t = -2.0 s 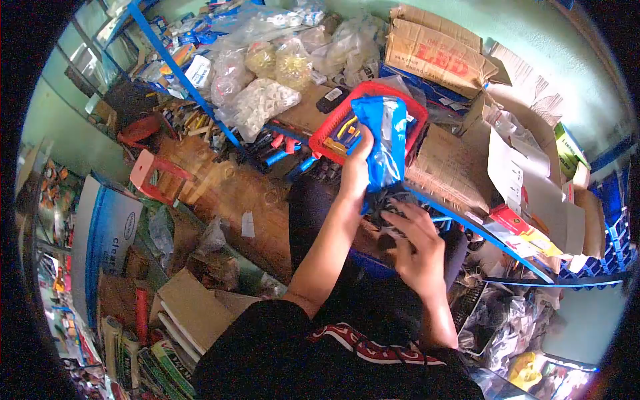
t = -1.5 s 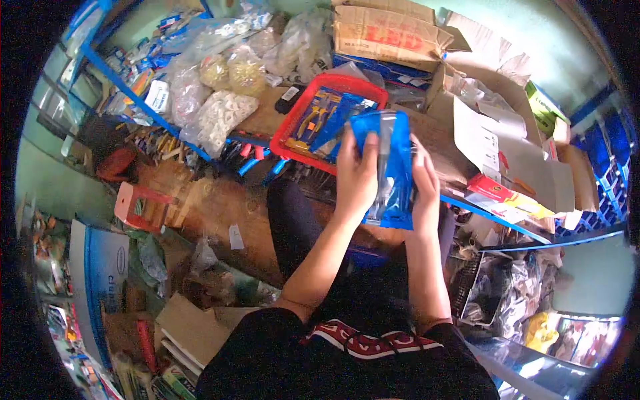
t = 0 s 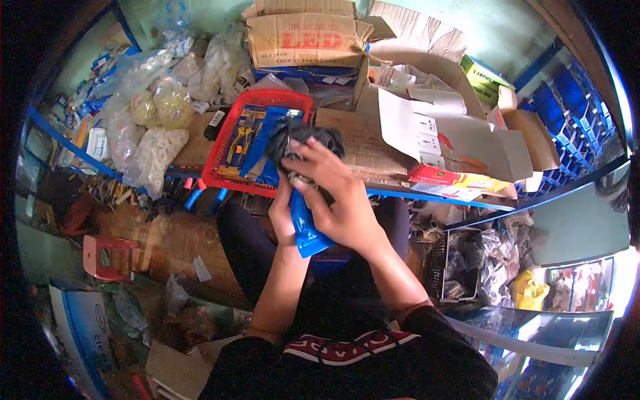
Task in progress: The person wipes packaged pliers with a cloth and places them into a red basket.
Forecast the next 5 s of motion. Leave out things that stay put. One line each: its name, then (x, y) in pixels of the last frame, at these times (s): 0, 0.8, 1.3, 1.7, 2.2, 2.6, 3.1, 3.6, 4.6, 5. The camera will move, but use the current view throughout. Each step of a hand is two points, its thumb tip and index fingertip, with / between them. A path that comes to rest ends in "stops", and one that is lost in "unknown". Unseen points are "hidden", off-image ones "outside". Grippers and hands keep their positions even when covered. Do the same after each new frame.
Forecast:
pliers in blue plastic packet: (305, 215) (292, 196) (299, 207) (304, 224) (310, 215) (299, 206) (306, 202) (301, 203) (277, 200) (281, 187)
black patterned cloth: (308, 148) (389, 194) (400, 195) (351, 194) (357, 191) (352, 189) (347, 186) (354, 190) (327, 182) (305, 181)
left hand: (273, 175)/(294, 149) (262, 164)/(308, 143) (278, 176)/(320, 172) (308, 214)/(323, 204) (320, 222)/(323, 203) (309, 212)/(307, 189) (317, 215)/(312, 190) (312, 214)/(303, 191) (267, 185)/(280, 177) (262, 159)/(291, 153)
right hand: (302, 185)/(290, 162) (423, 192)/(418, 176) (433, 186)/(432, 166) (344, 193)/(358, 165) (350, 179)/(359, 161) (353, 176)/(361, 160) (333, 183)/(353, 150) (347, 191)/(370, 165) (336, 167)/(336, 153) (293, 207)/(285, 183)

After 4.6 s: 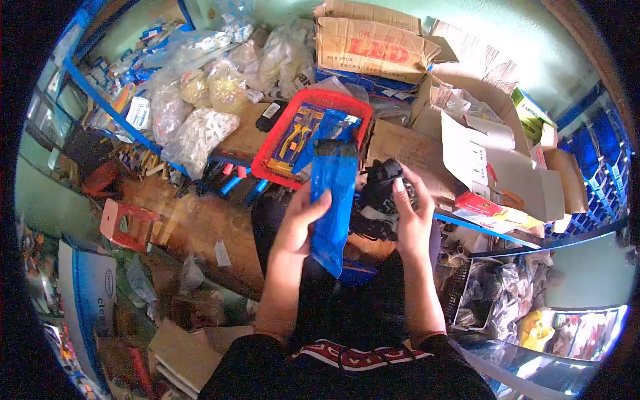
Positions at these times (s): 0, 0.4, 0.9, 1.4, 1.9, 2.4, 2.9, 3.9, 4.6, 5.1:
pliers in blue plastic packet: (333, 205) (338, 193) (320, 179) (333, 192) (352, 213) (365, 220) (360, 236) (354, 224) (339, 192) (366, 202)
black patterned cloth: (382, 195) (366, 191) (348, 268) (389, 227) (388, 235) (402, 219) (394, 213) (393, 212) (399, 204) (405, 211)
left hand: (327, 189)/(339, 182) (325, 162)/(352, 160) (287, 145)/(337, 129) (308, 162)/(367, 141) (354, 189)/(378, 172) (362, 200)/(379, 197) (373, 219)/(382, 226) (369, 231)/(376, 225) (313, 172)/(352, 159) (347, 174)/(359, 169)
right hand: (393, 182)/(394, 168) (350, 215)/(346, 190) (343, 281)/(326, 265) (386, 236)/(388, 213) (378, 229)/(375, 208) (395, 208)/(396, 188) (383, 207)/(382, 186) (391, 208)/(385, 183) (411, 202)/(415, 180) (395, 216)/(395, 189)

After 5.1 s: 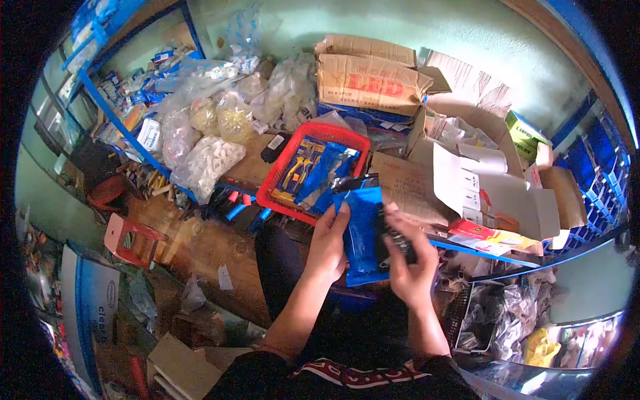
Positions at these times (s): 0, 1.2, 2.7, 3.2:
pliers in blue plastic packet: (362, 230) (304, 178) (293, 186) (293, 186)
black patterned cloth: (396, 238) (398, 202) (378, 165) hidden
small black plastic case: (274, 147) (274, 147) (286, 141) (327, 157)
left hand: (344, 204)/(355, 200) (316, 155)/(315, 143) (286, 164)/(276, 115) (312, 192)/(298, 127)
right hand: (387, 243)/(387, 218) (406, 194)/(404, 166) (305, 179)/(327, 139) (338, 187)/(353, 130)

